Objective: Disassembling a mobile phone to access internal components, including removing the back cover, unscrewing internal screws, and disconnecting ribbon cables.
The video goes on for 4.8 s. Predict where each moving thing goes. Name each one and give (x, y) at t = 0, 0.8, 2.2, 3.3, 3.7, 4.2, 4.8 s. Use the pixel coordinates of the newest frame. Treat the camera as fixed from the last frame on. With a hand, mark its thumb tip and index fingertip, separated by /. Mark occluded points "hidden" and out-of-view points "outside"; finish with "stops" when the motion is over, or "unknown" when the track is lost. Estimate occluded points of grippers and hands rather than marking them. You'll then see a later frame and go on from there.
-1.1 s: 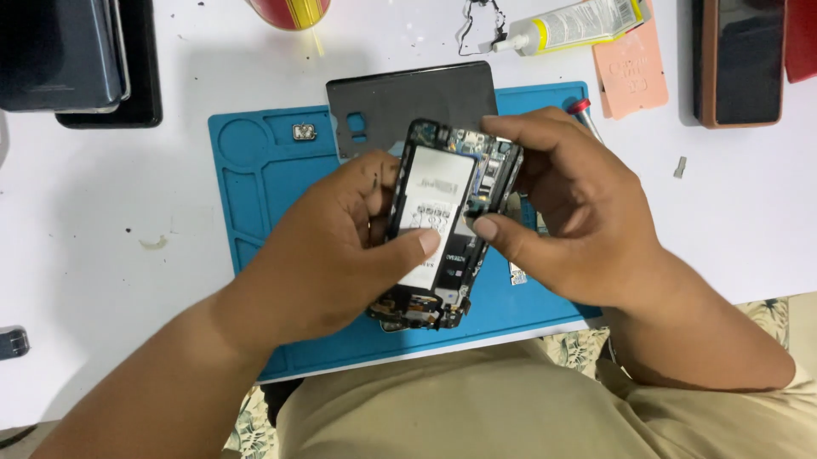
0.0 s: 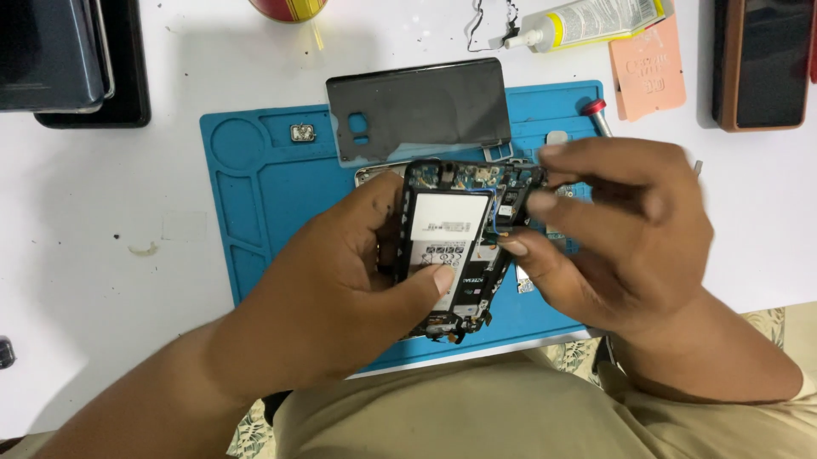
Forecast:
opened phone chassis with white battery: (462, 250) (473, 277) stops
left hand: (449, 273)/(463, 200) (472, 304)/(478, 243) (470, 305)/(487, 249) (466, 303)/(476, 248) (469, 309)/(480, 239) (466, 310)/(486, 249) (469, 307)/(489, 236)
right hand: (520, 247)/(542, 204) (544, 266)/(545, 257) (559, 266)/(558, 248) (526, 227)/(546, 207) (536, 241)/(534, 212) (547, 237)/(541, 213) (526, 305)/(524, 231)

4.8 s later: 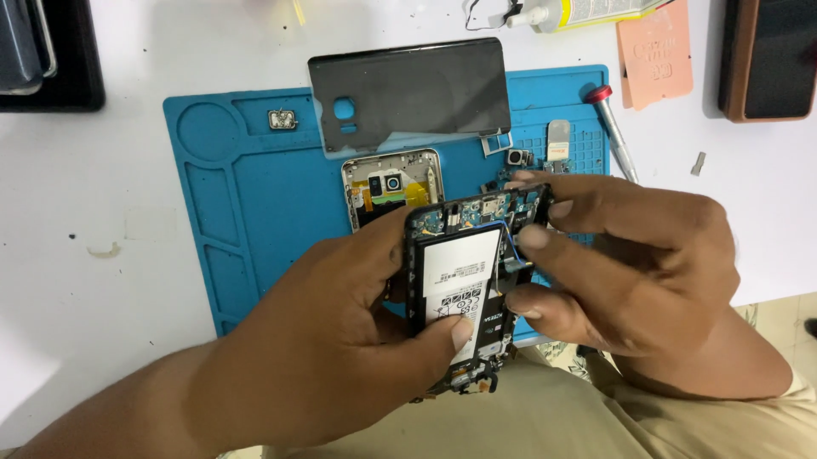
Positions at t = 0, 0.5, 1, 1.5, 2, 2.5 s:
opened phone chassis with white battery: (470, 288) (467, 280) (434, 247) (397, 159) (438, 217) (462, 259)
left hand: (471, 322)/(490, 239) (463, 305)/(481, 235) (397, 227)/(409, 179) (355, 181)/(355, 114) (395, 229)/(432, 137) (430, 268)/(476, 197)
right hand: (531, 317)/(530, 234) (547, 286)/(524, 212) (536, 182)/(523, 117) (486, 255)/(468, 209) (468, 285)/(437, 239) (521, 210)/(543, 155)

